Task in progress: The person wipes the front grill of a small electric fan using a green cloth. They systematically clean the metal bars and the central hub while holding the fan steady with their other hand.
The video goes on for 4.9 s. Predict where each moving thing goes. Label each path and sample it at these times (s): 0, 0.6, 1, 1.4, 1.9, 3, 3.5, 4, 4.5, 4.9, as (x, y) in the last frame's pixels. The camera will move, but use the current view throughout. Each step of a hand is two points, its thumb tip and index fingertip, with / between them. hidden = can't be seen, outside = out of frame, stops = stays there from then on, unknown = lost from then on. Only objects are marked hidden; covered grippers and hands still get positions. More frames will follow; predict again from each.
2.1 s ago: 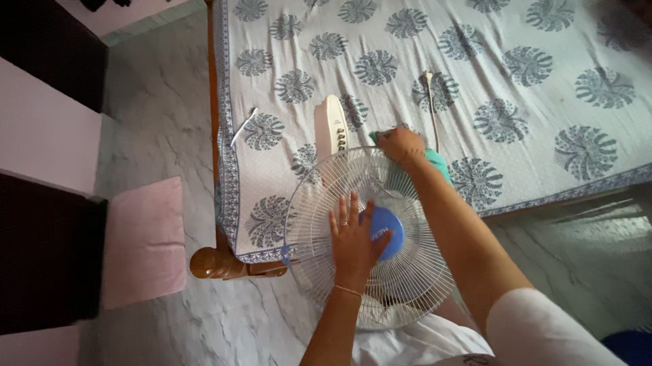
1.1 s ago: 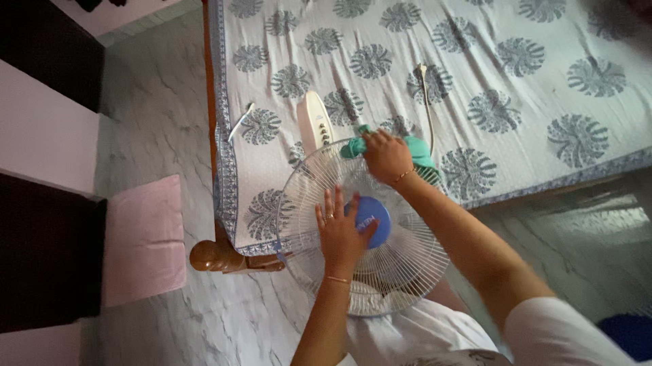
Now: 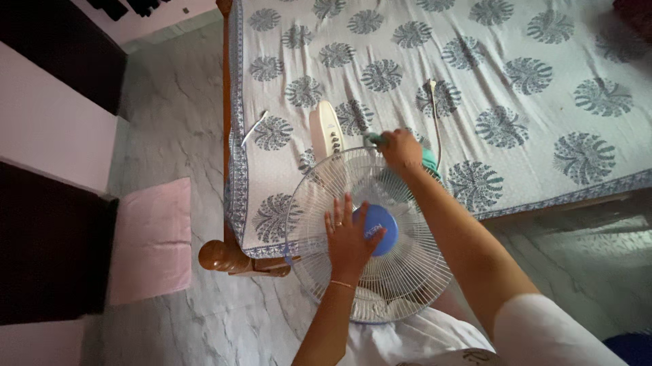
green cloth: (418, 158) (421, 159) (411, 159) (423, 161) (418, 160) (409, 171) (420, 163) (427, 169) (424, 182) (417, 167)
right hand: (380, 144)/(380, 142) (375, 145)/(380, 149) (381, 176)/(381, 161) (383, 142)/(391, 150) (388, 164)/(388, 160) (395, 148)/(400, 151) (396, 164)/(396, 164) (399, 174)/(403, 174) (413, 150)/(413, 160) (407, 174)/(411, 175)

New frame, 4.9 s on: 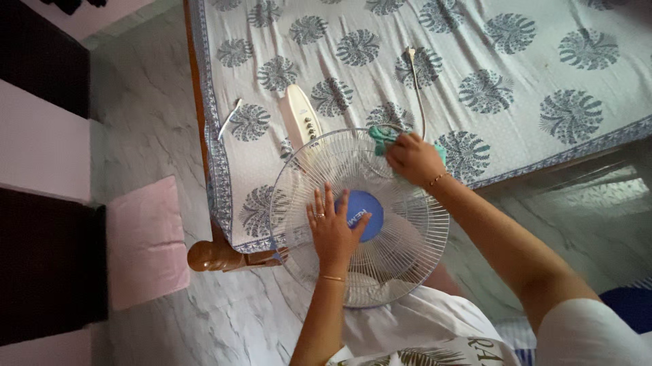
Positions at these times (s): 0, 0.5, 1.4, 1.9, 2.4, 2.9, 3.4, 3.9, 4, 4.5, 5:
green cloth: (399, 143) (401, 147) (410, 149) (416, 157) (414, 161) (415, 163) (413, 165) (409, 157) (404, 150) (416, 159) (415, 157)
small electric fan with blue hub: (359, 215) (359, 215) (361, 215) (359, 216) (356, 215) (354, 213) (351, 214) (349, 214) stops
left hand: (369, 214)/(345, 187) (370, 211)/(345, 186) (371, 213)/(347, 187) (369, 213)/(345, 187) (368, 214)/(343, 188) (364, 210)/(338, 185) (360, 212)/(333, 187) (358, 210)/(331, 187) (359, 211)/(332, 186) (355, 209)/(328, 185) (354, 209)/(328, 184)
right hand: (389, 152)/(394, 153) (388, 137)/(395, 146) (400, 152)/(405, 150) (394, 168)/(397, 163) (412, 143)/(415, 141) (410, 135)/(412, 138) (408, 131)/(411, 136) (390, 162)/(392, 160) (402, 146)/(403, 147) (394, 155)/(395, 156) (396, 171)/(394, 164)

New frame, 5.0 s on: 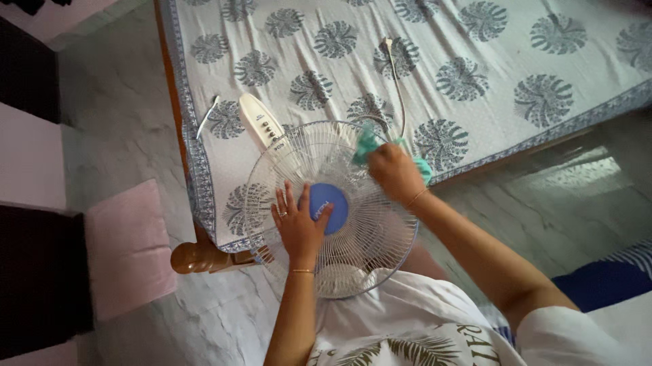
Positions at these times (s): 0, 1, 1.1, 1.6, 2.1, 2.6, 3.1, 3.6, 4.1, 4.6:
green cloth: (389, 151) (399, 166) (401, 166) (407, 164) (406, 156) (402, 178) (412, 157) (412, 166) (398, 163) (413, 190)
right hand: (372, 166)/(369, 159) (393, 141)/(393, 143) (393, 143)/(393, 142) (399, 148)/(400, 149) (393, 152)/(398, 154) (378, 185)/(376, 173) (399, 163)/(406, 165) (405, 161)/(411, 166) (397, 174)/(403, 170) (379, 196)/(384, 186)

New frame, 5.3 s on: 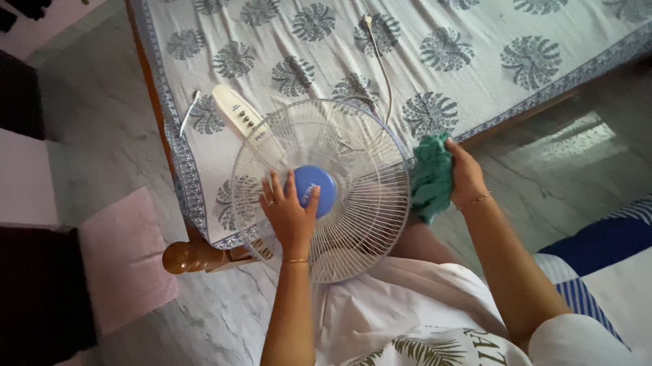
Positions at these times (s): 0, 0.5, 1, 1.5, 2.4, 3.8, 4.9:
green cloth: (432, 175) (376, 159) (317, 203) (330, 199) (409, 158) (411, 158) (403, 170)
small electric fan with blue hub: (311, 191) (309, 193) (311, 190) (308, 188) (307, 189) (300, 191) (298, 173)
left hand: (317, 188)/(288, 170) (315, 189)/(285, 173) (316, 194)/(290, 172) (312, 191)/(288, 173) (314, 185)/(285, 167) (362, 263)/(329, 212) (362, 250)/(329, 222)
right hand: (449, 141)/(433, 147) (398, 116)/(374, 122) (349, 195)/(361, 179) (379, 178)/(364, 180) (373, 157)/(381, 132) (384, 151)/(382, 145) (391, 132)/(391, 128)

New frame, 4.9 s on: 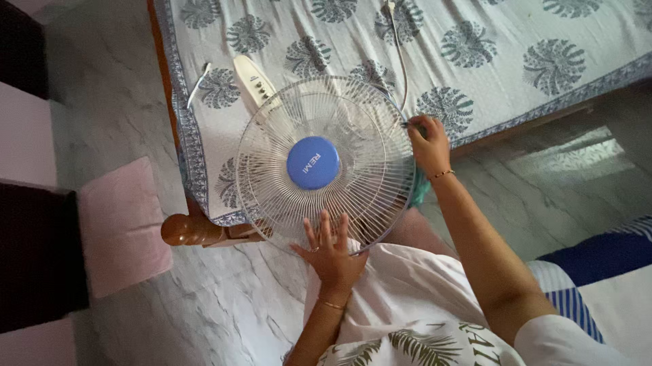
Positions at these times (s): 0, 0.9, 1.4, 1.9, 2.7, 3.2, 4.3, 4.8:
green cloth: (419, 165) (427, 146) (422, 155) (421, 154) (420, 150) (420, 163) (420, 162) (414, 166)
right hand: (410, 126)/(411, 121) (390, 138)/(389, 134) (411, 135)/(411, 131) (414, 135)/(423, 134) (403, 139)/(403, 138) (418, 140)/(421, 143) (400, 158)/(397, 149) (411, 168)/(413, 155)

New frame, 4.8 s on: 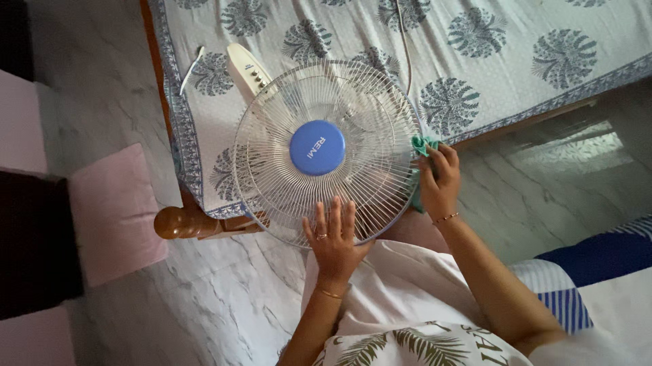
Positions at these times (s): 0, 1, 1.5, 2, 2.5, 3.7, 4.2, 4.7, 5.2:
green cloth: (424, 158) (402, 162) (398, 164) (394, 156) (400, 173) (384, 175) (372, 181) (378, 195) (365, 175)
small electric fan with blue hub: (317, 147) (304, 138) (302, 138) (302, 138) (302, 138) (298, 136) (298, 136) (298, 130) (304, 133)
left hand: (380, 234)/(350, 201) (362, 226)/(331, 181) (358, 228)/(327, 178) (355, 227)/(328, 179) (355, 225)/(329, 177) (356, 224)/(327, 176) (356, 222)/(329, 174) (344, 216)/(321, 168) (332, 211)/(326, 169)
right hand: (422, 159)/(425, 147) (391, 164)/(383, 151) (398, 176)/(393, 157) (375, 168)/(363, 157) (392, 193)/(387, 180) (378, 197)/(370, 178) (355, 202)/(344, 186) (365, 216)/(355, 208) (352, 191)/(344, 175)

